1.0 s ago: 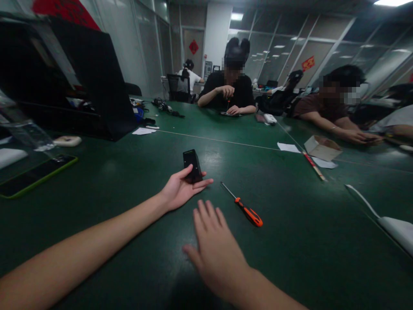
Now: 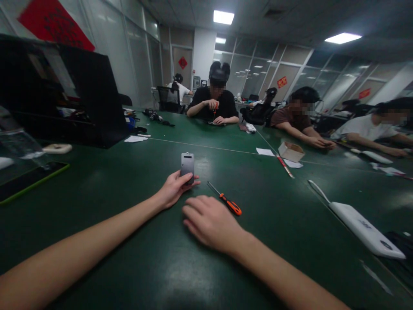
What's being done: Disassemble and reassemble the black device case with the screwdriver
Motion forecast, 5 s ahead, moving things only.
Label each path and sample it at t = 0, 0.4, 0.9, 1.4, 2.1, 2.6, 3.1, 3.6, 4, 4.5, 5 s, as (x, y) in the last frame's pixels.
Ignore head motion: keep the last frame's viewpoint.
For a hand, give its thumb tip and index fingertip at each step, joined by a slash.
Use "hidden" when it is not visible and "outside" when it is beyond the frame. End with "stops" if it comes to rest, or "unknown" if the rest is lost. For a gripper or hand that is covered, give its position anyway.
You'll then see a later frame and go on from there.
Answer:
black device case with green circuit board: (187, 170) (188, 169) (188, 173) (189, 174) (187, 175) (186, 176) (188, 178) (190, 178) (191, 178) (193, 180) (194, 181)
flat black case cover: (187, 168) (188, 169) (190, 174) (191, 175) (190, 176) (190, 179) (193, 181) (194, 182) (196, 181) (199, 181) (202, 181)
orange and black screwdriver: (228, 201) (225, 193) (219, 197) (219, 198) (221, 201) (221, 204) (219, 208) (220, 207) (216, 206) (218, 208) (219, 209)
left hand: (193, 174)/(192, 173) (198, 183)/(195, 174) (197, 187)/(193, 175) (197, 188)/(193, 176) (197, 189)/(193, 182) (197, 189)/(195, 175) (197, 191)/(192, 181) (198, 192)/(194, 182) (198, 192)/(195, 181) (198, 192)/(196, 181) (199, 187)/(197, 179)
right hand: (178, 224)/(175, 217) (222, 194)/(220, 191) (226, 209)/(221, 201) (227, 210)/(220, 203) (223, 207)/(218, 198) (219, 206)/(214, 201) (213, 207)/(209, 203) (213, 206)/(207, 204) (213, 204)/(206, 202) (211, 207)/(206, 204) (213, 209)/(208, 205)

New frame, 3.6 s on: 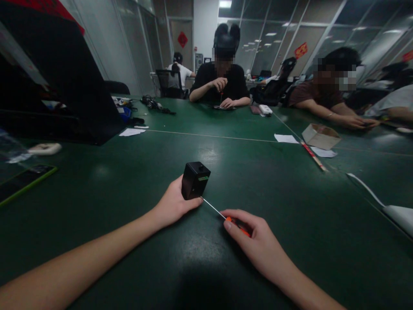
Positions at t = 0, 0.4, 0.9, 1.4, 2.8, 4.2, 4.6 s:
black device case with green circuit board: (193, 181) (194, 181) (197, 184) (198, 185) (200, 190) (199, 194) (195, 201)
flat black case cover: (199, 185) (201, 185) (206, 185) (209, 185) hidden (206, 199) (197, 199)
orange and black screwdriver: (234, 224) (228, 225) (231, 227) (233, 227) (228, 227) (222, 228) (234, 227)
left hand: (204, 200)/(199, 185) (205, 199)/(200, 184) (205, 199)/(202, 185) (205, 195)/(202, 182) (205, 199)/(201, 183) (204, 203)/(205, 183) (194, 182)/(205, 191)
right hand: (224, 221)/(217, 215) (225, 221)/(215, 215) (223, 224)/(216, 217) (225, 226)/(218, 219) (228, 230)/(216, 218) (223, 231)/(208, 211) (222, 222)/(216, 209)

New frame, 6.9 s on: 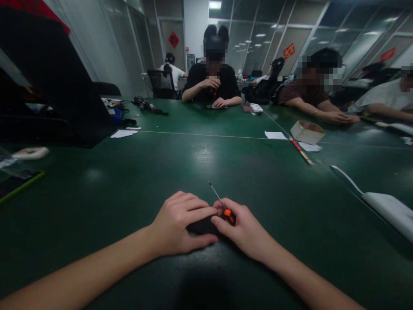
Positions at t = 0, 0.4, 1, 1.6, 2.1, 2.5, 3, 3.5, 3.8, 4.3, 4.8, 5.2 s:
black device case with green circuit board: (204, 225) (207, 225) (204, 211) (205, 208) (201, 208) (201, 208) (199, 209) (201, 211) (201, 212) (199, 212) (199, 220) (202, 224)
flat black case cover: (204, 223) (204, 223) (200, 211) (201, 211) (200, 211) (201, 210) (201, 207) (201, 208) (201, 208) (199, 208) (198, 214) (201, 217)
orange and black screwdriver: (229, 214) (231, 213) (249, 197) (248, 201) (246, 199) (261, 194) (229, 209) (228, 211) (222, 215) (219, 206) (214, 205) (210, 208)
left hand: (215, 239)/(219, 211) (216, 237)/(221, 212) (214, 222)/(214, 203) (214, 222)/(214, 202) (214, 223)/(214, 202) (214, 223)/(212, 204) (213, 218)/(210, 203) (212, 221)/(209, 202) (212, 220)/(209, 201) (211, 222)/(206, 201) (202, 231)/(204, 204) (203, 236)/(204, 207)
right hand: (212, 218)/(213, 216) (212, 216)/(214, 214) (254, 204)/(232, 194) (255, 206)/(234, 199) (256, 204)/(232, 197) (226, 224)/(229, 217) (250, 210)/(230, 211) (247, 215)/(230, 214) (238, 217)/(223, 214) (230, 214)/(219, 202) (230, 210)/(217, 201) (225, 211)/(213, 202)

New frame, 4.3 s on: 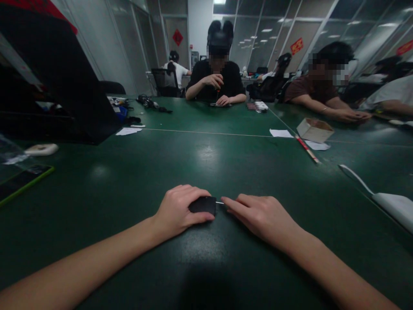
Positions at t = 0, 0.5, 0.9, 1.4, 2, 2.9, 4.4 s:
black device case with green circuit board: (203, 208) (202, 215) (205, 219) (204, 220) (195, 214) (195, 214) (204, 198)
flat black case cover: (203, 205) (202, 210) (205, 214) (204, 214) (199, 202) (172, 168) (180, 181)
orange and black screwdriver: (222, 203) (217, 203) (213, 206) (211, 204) (231, 200) (218, 188) (218, 188)
left hand: (214, 219)/(209, 198) (205, 227)/(207, 201) (206, 233)/(208, 204) (207, 231)/(209, 203) (205, 213)/(204, 194) (165, 155)/(181, 168) (200, 193)/(193, 188)
right hand: (233, 211)/(222, 200) (233, 207)/(220, 198) (228, 209)/(216, 199) (227, 211)/(215, 201) (235, 202)/(229, 197) (210, 242)/(215, 198) (219, 207)/(213, 194)

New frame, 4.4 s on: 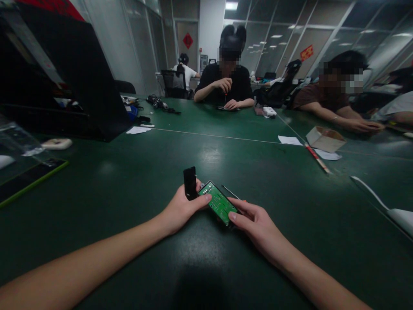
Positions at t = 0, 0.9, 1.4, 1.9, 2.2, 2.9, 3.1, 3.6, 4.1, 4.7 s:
black device case with green circuit board: (218, 204) (221, 204) (221, 205) (223, 206) (222, 206) (221, 206) (223, 209) (220, 216) (221, 223) (221, 221)
flat black case cover: (190, 183) (192, 184) (192, 184) (197, 185) (197, 185) (182, 179) (181, 176) (198, 191) (217, 215) (220, 217)
left hand: (211, 197)/(202, 192) (212, 199)/(204, 190) (205, 184)/(204, 186) (207, 191)/(209, 184) (208, 190)/(212, 184) (176, 166)/(197, 173) (174, 162)/(194, 167) (194, 201)/(215, 188) (225, 236)/(232, 201) (222, 235)/(229, 205)
right hand: (229, 213)/(222, 199) (229, 212)/(224, 200) (230, 213)/(222, 196) (235, 215)/(225, 193) (234, 216)/(224, 193) (233, 212)/(223, 196) (233, 212)/(222, 198) (231, 218)/(219, 204) (229, 220)/(216, 212) (232, 218)/(217, 208)

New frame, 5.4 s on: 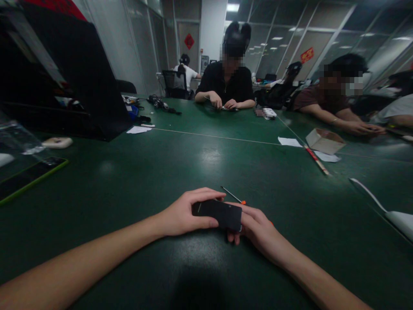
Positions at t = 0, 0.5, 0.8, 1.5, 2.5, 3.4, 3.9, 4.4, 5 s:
black device case with green circuit board: (217, 218) (218, 218) (222, 214) (223, 209) (215, 207) (218, 202) (221, 211) (221, 205) (226, 206)
flat black case cover: (217, 214) (218, 214) (222, 212) (224, 206) (216, 204) (221, 201) (228, 212) (227, 206) (236, 206)
left hand: (218, 225)/(227, 197) (219, 225)/(228, 194) (217, 215)/(224, 186) (207, 190)/(216, 193) (218, 203)/(214, 181) (232, 214)/(232, 204) (232, 225)/(234, 217) (233, 224)/(237, 209) (236, 242)/(237, 219)
right hand: (231, 210)/(218, 205) (236, 207)/(220, 203) (241, 202)/(223, 203) (242, 200)/(225, 197) (224, 220)/(221, 194) (219, 223)/(214, 207) (212, 239)/(214, 230) (213, 229)/(212, 225) (231, 224)/(216, 219)

